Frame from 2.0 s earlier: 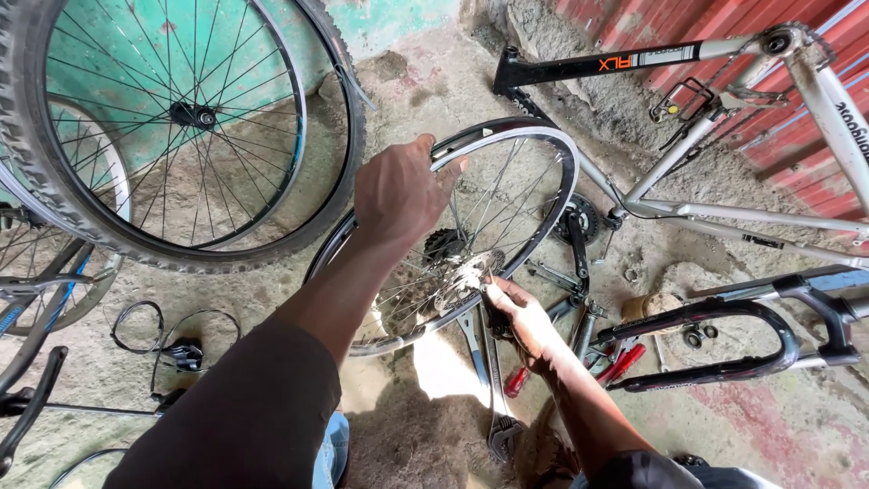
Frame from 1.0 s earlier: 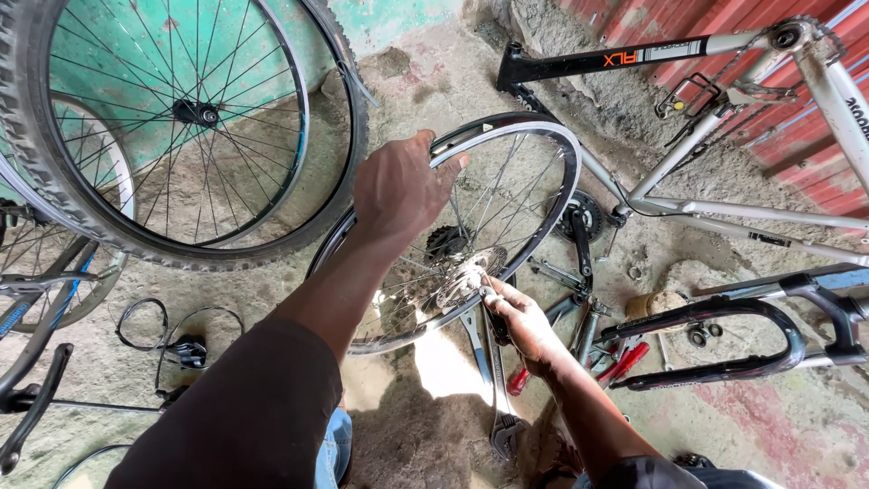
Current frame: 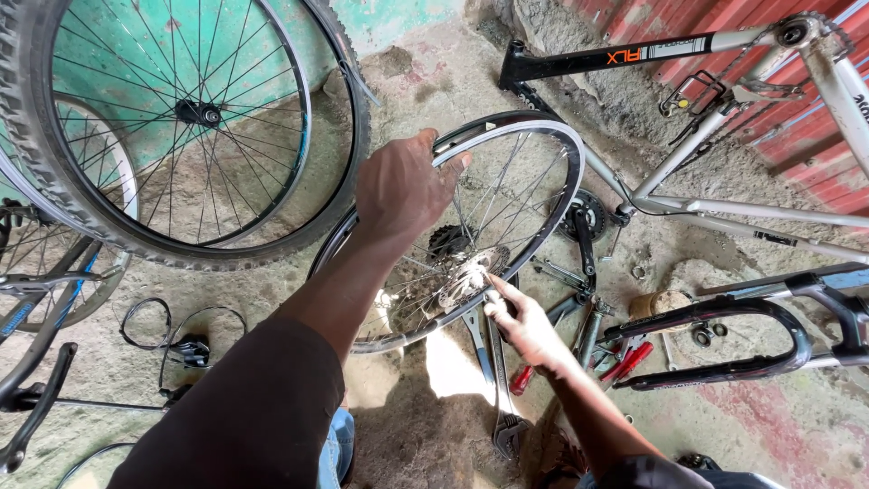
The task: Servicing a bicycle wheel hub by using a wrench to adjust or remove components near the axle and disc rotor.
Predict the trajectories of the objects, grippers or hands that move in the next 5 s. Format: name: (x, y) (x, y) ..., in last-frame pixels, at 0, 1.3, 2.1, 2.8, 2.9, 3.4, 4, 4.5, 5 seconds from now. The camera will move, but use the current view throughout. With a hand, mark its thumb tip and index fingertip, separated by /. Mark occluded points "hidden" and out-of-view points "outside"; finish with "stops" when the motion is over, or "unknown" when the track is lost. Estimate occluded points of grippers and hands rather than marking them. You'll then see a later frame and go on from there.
folding hex key multi-tool: (502, 310) (490, 335) (503, 317) (499, 321) (499, 321) (495, 324) (501, 306) (502, 306) (509, 296)
right hand: (489, 302)/(489, 276) (484, 306)/(473, 295) (486, 323)/(492, 294) (499, 292)/(493, 280) (500, 292)/(492, 280) (496, 294)/(488, 279) (489, 303)/(492, 279) (500, 309)/(504, 302) (496, 301)/(504, 285)

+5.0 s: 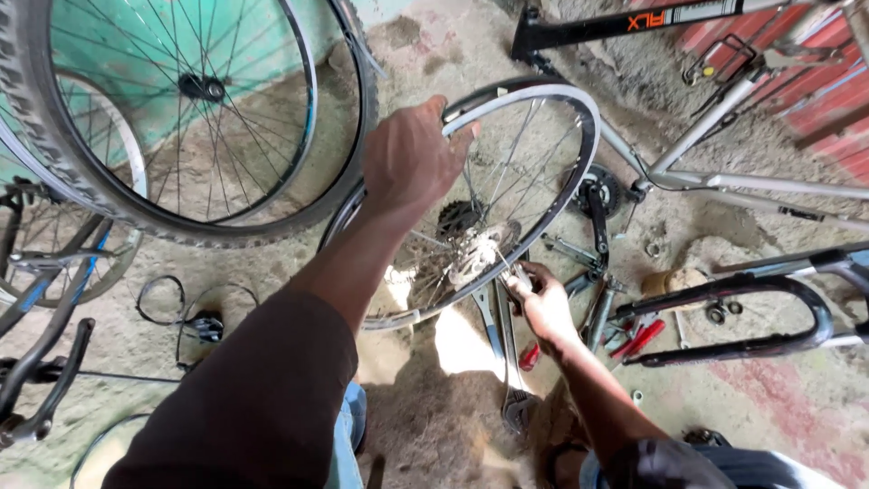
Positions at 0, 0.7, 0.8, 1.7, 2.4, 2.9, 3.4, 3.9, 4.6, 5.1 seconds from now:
tireless bicycle wheel with disc rotor: (459, 206) (459, 208) (462, 208) (462, 208) (451, 208) (429, 212) (397, 221) (395, 216) (393, 208) (397, 205)
folding hex key multi-tool: (521, 278) (526, 284) (527, 280) (522, 281) (512, 276) (525, 244) (503, 231) (506, 227) (494, 235) (498, 245)
left hand: (467, 127)/(437, 113) (463, 124)/(432, 109) (466, 126)/(434, 108) (468, 128)/(435, 108) (444, 119)/(415, 109) (411, 112)/(393, 141) (341, 133)/(333, 143) (341, 134)/(324, 158) (350, 127)/(327, 120) (364, 137)/(300, 104)
right hand: (508, 283)/(517, 267) (505, 292)/(514, 262) (505, 291)/(523, 260) (514, 291)/(520, 270) (494, 294)/(515, 261) (509, 254)/(513, 258) (503, 227)/(487, 229) (500, 238)/(499, 211) (492, 237)/(485, 219) (491, 244)/(479, 235)

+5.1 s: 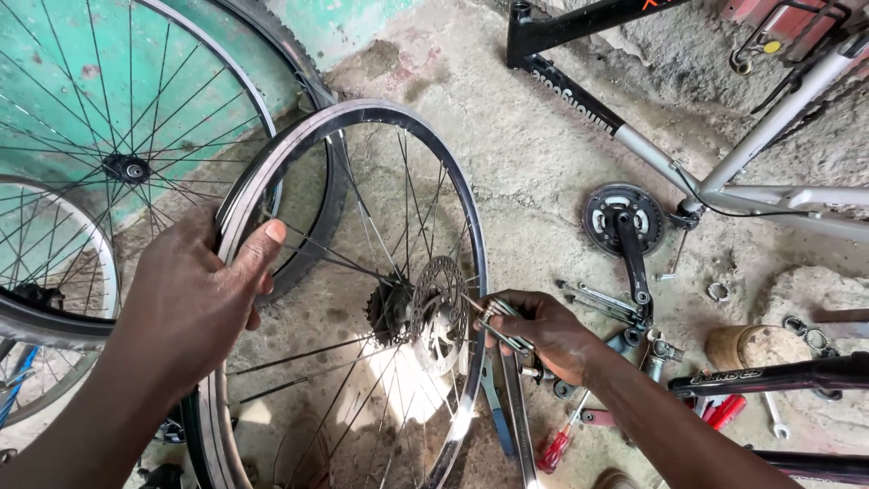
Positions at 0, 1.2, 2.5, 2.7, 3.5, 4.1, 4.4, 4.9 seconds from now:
folding hex key multi-tool: (502, 323) (507, 329) (497, 329) (508, 341) (503, 324) (505, 330) (521, 336) (498, 348)
left hand: (277, 243)/(207, 207) (296, 249)/(273, 251) (295, 249)/(272, 250) (295, 250)/(272, 254) (298, 253)/(272, 250) (287, 253)/(265, 250) (271, 254)/(252, 223) (266, 248)/(246, 218)
right hand: (491, 326)/(479, 310) (490, 328)/(488, 312) (476, 348)/(470, 314) (500, 331)/(477, 307) (515, 312)/(519, 280) (497, 366)/(482, 307) (507, 357)/(492, 326) (477, 346)/(472, 323)

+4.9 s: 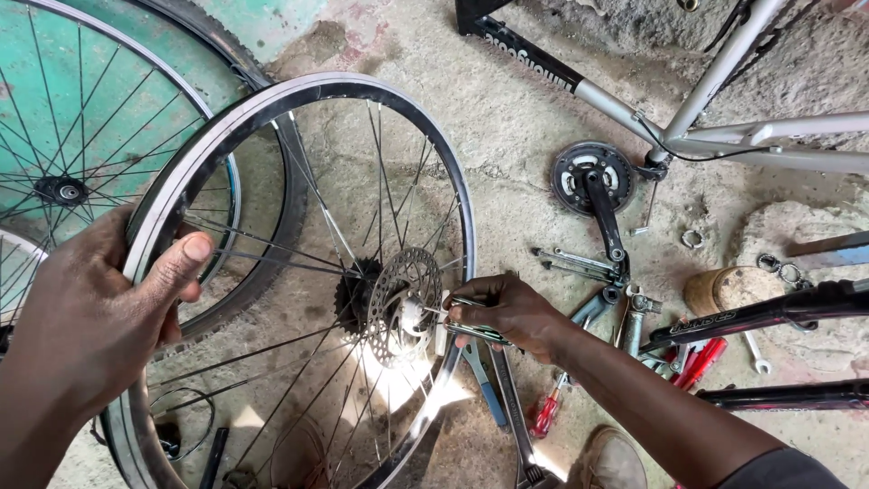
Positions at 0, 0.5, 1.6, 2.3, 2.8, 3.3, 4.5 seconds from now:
folding hex key multi-tool: (474, 321) (473, 324) (472, 323) (457, 314) (461, 322) (459, 314) (458, 315)
left hand: (204, 251)/(181, 221) (206, 253)/(190, 230) (208, 254)/(191, 239) (206, 250)/(185, 239) (204, 248)/(175, 239) (201, 248)/(178, 247) (197, 248)/(177, 270)
right hand: (451, 321)/(446, 298) (449, 323)/(448, 303) (450, 324)/(449, 310) (452, 315)/(456, 316) (449, 341)/(449, 295) (446, 323)/(474, 338) (457, 311)/(456, 292)

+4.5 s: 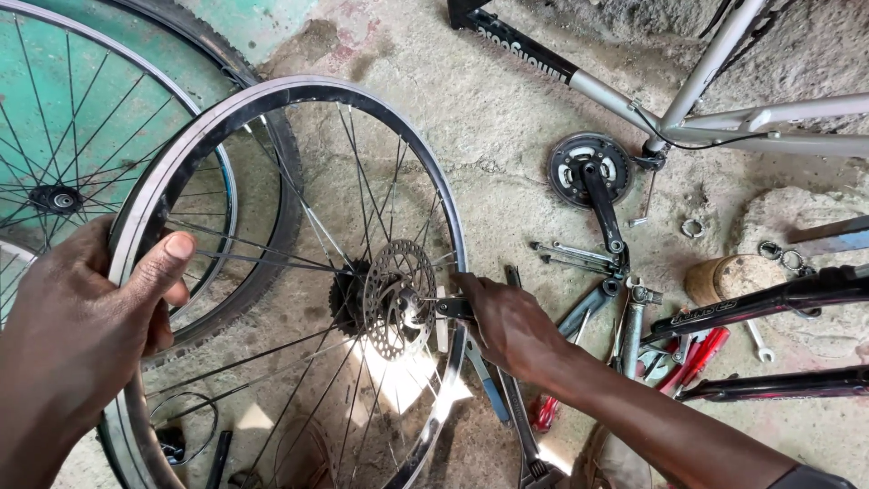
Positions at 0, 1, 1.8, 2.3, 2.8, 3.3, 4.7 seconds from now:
right hand: (453, 305)/(452, 286) (463, 314)/(470, 299) (453, 298)/(457, 307) (455, 310)/(439, 298) (474, 325)/(443, 292) (452, 340)/(429, 307) (448, 351)/(440, 299)

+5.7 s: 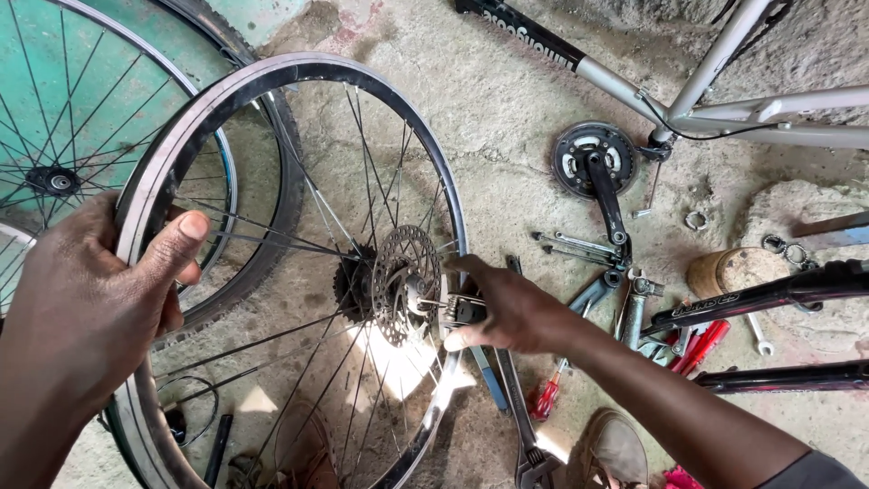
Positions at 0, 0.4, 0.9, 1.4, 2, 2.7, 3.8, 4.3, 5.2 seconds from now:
tireless bicycle wheel with disc rotor: (293, 283) (297, 285) (299, 287) (294, 286) (294, 288) (296, 285) (294, 290) (302, 307) (307, 307)
folding hex key multi-tool: (464, 311) (471, 317) (467, 301) (459, 303) (468, 304) (468, 311) (470, 319) (488, 317) (488, 341)
left hand: (200, 235)/(173, 232) (204, 230)/(178, 228) (204, 232)/(177, 233) (198, 235)/(173, 233) (199, 234)/(171, 231) (210, 233)/(173, 206) (222, 231)/(164, 181) (268, 237)/(224, 228) (323, 225)/(268, 229)
right hand: (461, 301)/(448, 271) (457, 325)/(451, 315) (452, 310)/(458, 298) (475, 317)/(445, 261) (479, 299)/(449, 274) (455, 317)/(445, 292) (464, 317)/(441, 306) (481, 320)/(454, 302) (481, 339)/(462, 321)

